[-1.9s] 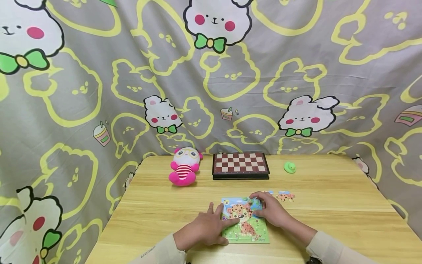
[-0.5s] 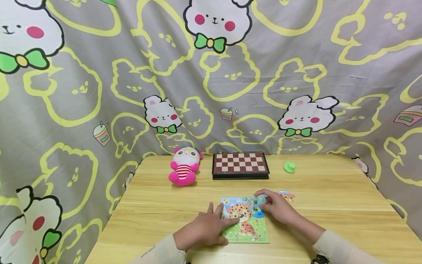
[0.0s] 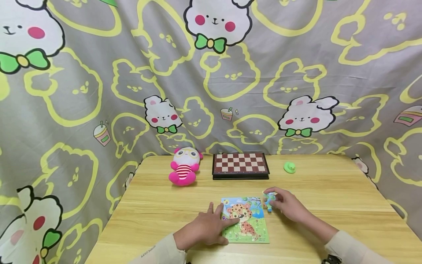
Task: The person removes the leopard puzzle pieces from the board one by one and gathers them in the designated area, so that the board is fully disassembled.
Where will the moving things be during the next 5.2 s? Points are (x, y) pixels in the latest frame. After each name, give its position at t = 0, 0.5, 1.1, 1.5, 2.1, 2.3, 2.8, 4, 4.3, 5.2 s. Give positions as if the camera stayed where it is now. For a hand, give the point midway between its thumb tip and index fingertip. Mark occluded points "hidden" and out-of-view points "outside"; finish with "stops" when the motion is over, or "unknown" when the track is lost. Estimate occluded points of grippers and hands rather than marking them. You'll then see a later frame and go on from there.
blue-green tree puzzle piece: (270, 200) (282, 199) (296, 196) (302, 196) stops
right hand: (268, 199) (281, 196) (295, 193) (301, 193) stops

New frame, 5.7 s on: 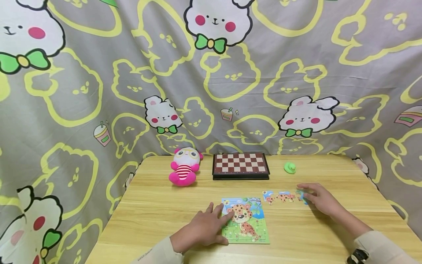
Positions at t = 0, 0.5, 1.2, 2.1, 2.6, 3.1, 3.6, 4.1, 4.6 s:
left hand: (234, 230) (230, 227) (227, 239) (225, 243) unknown
right hand: (303, 192) (296, 192) (278, 196) (251, 207) (237, 213) (232, 216) (231, 221) stops

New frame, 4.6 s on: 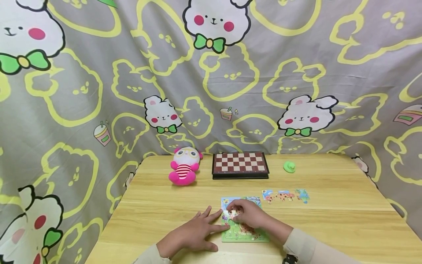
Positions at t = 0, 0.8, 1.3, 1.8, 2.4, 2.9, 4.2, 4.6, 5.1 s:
leopard cheek and ball puzzle piece: (229, 216) (229, 215) (230, 214) (233, 215) (239, 213) (249, 213) (271, 212) stops
right hand: (230, 218) (230, 215) (231, 212) (234, 211) (241, 209) (250, 209) (272, 210) stops

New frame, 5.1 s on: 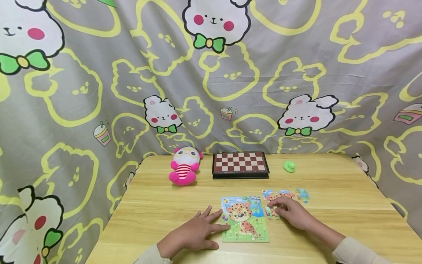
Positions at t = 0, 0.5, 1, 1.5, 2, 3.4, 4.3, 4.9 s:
right hand: (273, 210) (272, 210) (272, 210) (264, 209) (250, 211) (242, 218) (242, 215) (245, 211)

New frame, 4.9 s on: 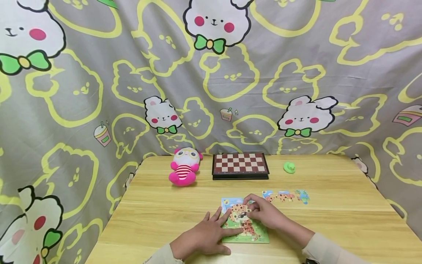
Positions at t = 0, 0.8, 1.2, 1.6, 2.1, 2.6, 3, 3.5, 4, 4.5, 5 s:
leopard nose puzzle piece: (245, 216) (263, 215) (273, 215) (282, 214) (289, 213) stops
right hand: (245, 211) (262, 209) (273, 208) (282, 207) (290, 207) (291, 207) (291, 208) (291, 209) (291, 209) (291, 208) (281, 211)

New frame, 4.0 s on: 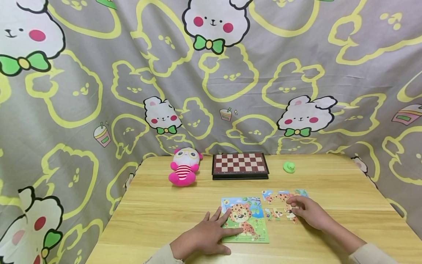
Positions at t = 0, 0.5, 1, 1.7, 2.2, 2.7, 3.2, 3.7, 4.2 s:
right hand: (291, 208) (291, 208) (281, 210) (261, 217) (255, 220) (255, 221) (255, 222) (254, 220) (253, 217)

